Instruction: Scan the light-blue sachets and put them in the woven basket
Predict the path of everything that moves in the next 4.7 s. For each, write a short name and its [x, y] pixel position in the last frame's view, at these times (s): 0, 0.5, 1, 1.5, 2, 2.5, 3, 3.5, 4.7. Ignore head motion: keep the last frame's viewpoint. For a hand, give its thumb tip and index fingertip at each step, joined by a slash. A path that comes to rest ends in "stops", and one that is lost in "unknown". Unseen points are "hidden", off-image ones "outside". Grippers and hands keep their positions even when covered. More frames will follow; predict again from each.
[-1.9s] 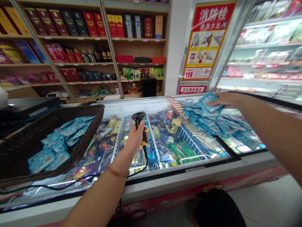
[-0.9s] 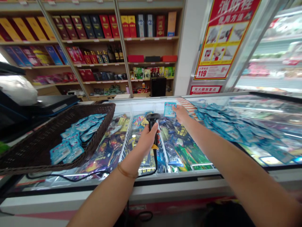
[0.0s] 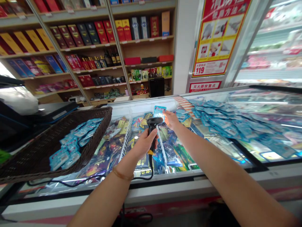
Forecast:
black handheld barcode scanner: [154, 123] [141, 120] [60, 122] [133, 119] [149, 117] [149, 119] [148, 122] [149, 121] [152, 121]
light-blue sachet: [160, 112] [157, 117] [93, 120] hidden hidden hidden hidden hidden hidden
light-blue sachet: hidden hidden hidden hidden hidden [182, 113] [181, 113] [179, 109] [158, 108]
left hand: [159, 129]/[156, 135] [149, 121]/[146, 127] [72, 127]/[77, 134] [136, 126]/[136, 130] [152, 123]/[149, 127] [150, 126]/[149, 131] [151, 127]/[149, 132] [152, 128]/[150, 132] [155, 130]/[153, 133]
right hand: [161, 110]/[162, 112] [156, 112]/[158, 114] [99, 112]/[101, 113] [158, 118]/[157, 113] [179, 112]/[181, 111] [178, 116]/[188, 109] [179, 116]/[184, 111] [181, 112]/[180, 108] [159, 109]/[164, 109]

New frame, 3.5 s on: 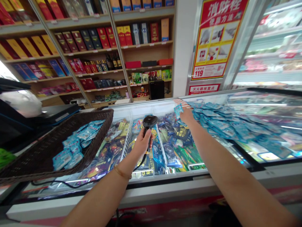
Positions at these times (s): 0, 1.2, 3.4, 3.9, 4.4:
black handheld barcode scanner: [149, 123] [153, 123] [132, 114] [142, 120] [149, 122]
light-blue sachet: [178, 111] [158, 110] hidden hidden hidden
light-blue sachet: hidden hidden hidden [179, 115] [155, 110]
left hand: [152, 129]/[150, 133] [155, 131]/[153, 134] [135, 115]/[136, 123] [147, 124]/[146, 129] [153, 126]/[151, 132]
right hand: [180, 113]/[179, 110] [159, 111]/[163, 111] [167, 114]/[170, 111] [175, 112]/[180, 110] [156, 112]/[158, 115]

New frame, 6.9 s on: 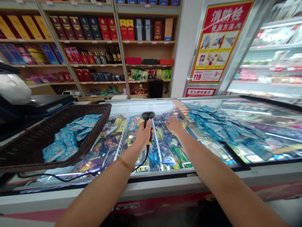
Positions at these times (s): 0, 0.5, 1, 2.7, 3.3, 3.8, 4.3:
black handheld barcode scanner: [148, 117] [150, 121] [164, 123] [95, 109] [146, 117] [149, 119] [148, 119]
light-blue sachet: [170, 121] [166, 120] [168, 112] hidden hidden hidden hidden
left hand: [152, 118]/[150, 125] [154, 121]/[152, 129] [167, 130]/[162, 134] [96, 107]/[101, 116] [150, 120]/[148, 127] [151, 123]/[149, 130] [151, 123]/[150, 129]
right hand: [166, 121]/[167, 118] [164, 123]/[169, 119] [166, 111]/[167, 114] [126, 111]/[125, 112] [198, 106]/[202, 102] unknown

